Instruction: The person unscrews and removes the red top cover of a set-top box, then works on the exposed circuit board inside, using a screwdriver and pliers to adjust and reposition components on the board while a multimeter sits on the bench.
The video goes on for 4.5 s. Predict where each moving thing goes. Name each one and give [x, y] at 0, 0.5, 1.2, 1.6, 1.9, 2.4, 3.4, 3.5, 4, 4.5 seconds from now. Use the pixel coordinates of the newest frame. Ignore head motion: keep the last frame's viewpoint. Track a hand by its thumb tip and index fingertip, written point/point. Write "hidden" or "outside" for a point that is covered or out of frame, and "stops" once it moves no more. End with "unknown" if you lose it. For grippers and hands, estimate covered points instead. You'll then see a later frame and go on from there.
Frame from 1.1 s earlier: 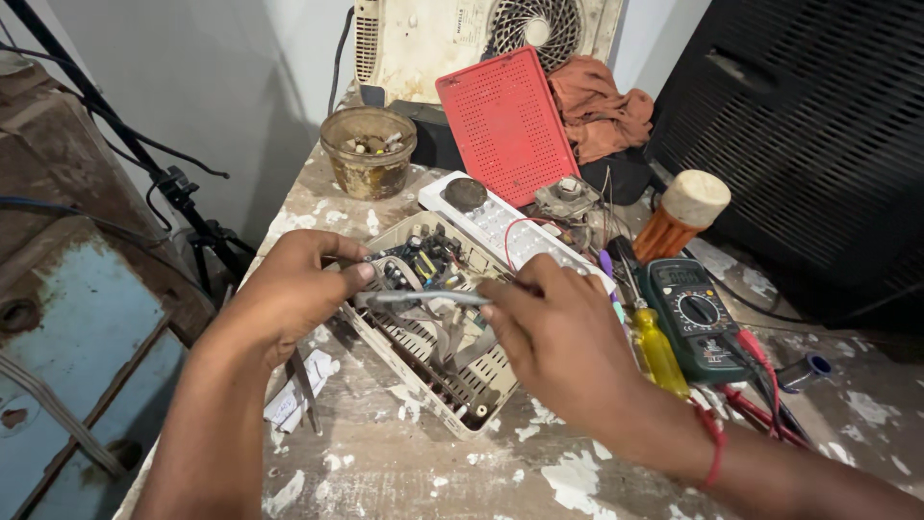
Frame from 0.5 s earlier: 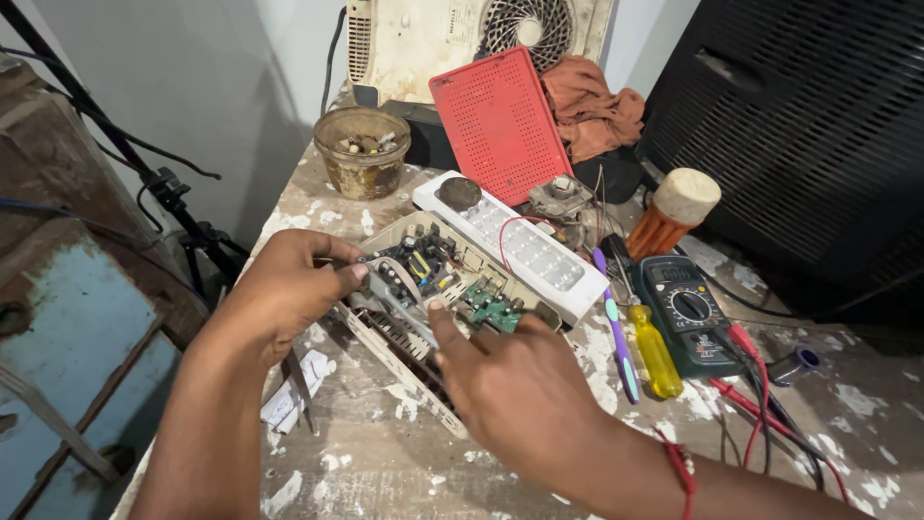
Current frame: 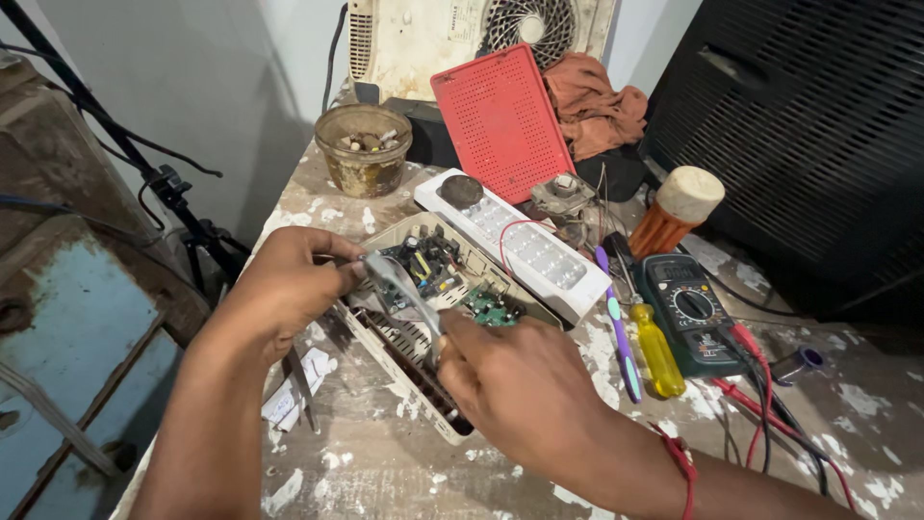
grey and white toothbrush: [432, 321] [441, 352] [437, 342] [439, 316] [437, 328] [457, 327] [441, 219] [440, 210] [435, 210] [425, 208]
right hand: [451, 357]/[453, 336] [448, 390]/[464, 360] [439, 383]/[450, 342] [443, 353]/[462, 337] [442, 365]/[452, 329] [469, 360]/[479, 336] [479, 222]/[430, 220] [468, 214]/[426, 212] [423, 230]/[423, 215] [413, 240]/[412, 217]

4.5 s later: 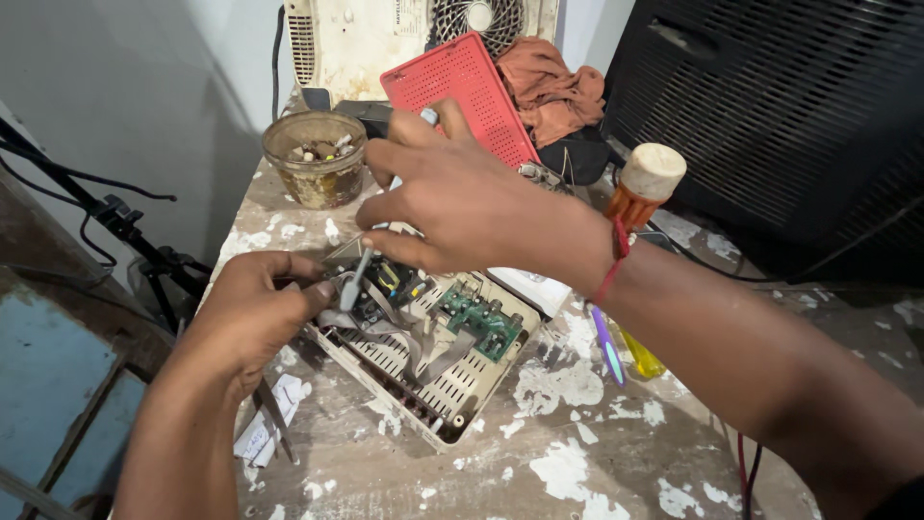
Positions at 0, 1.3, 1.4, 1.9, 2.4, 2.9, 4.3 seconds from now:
grey and white toothbrush: [384, 214] [439, 216] [455, 199] [458, 211] [450, 237] [447, 238] [455, 267]
right hand: [376, 248]/[372, 224] [423, 234]/[430, 213] [432, 220]/[439, 201] [438, 228]/[446, 212] [436, 251]/[444, 234] [435, 252]/[444, 239] [445, 281]/[452, 267]

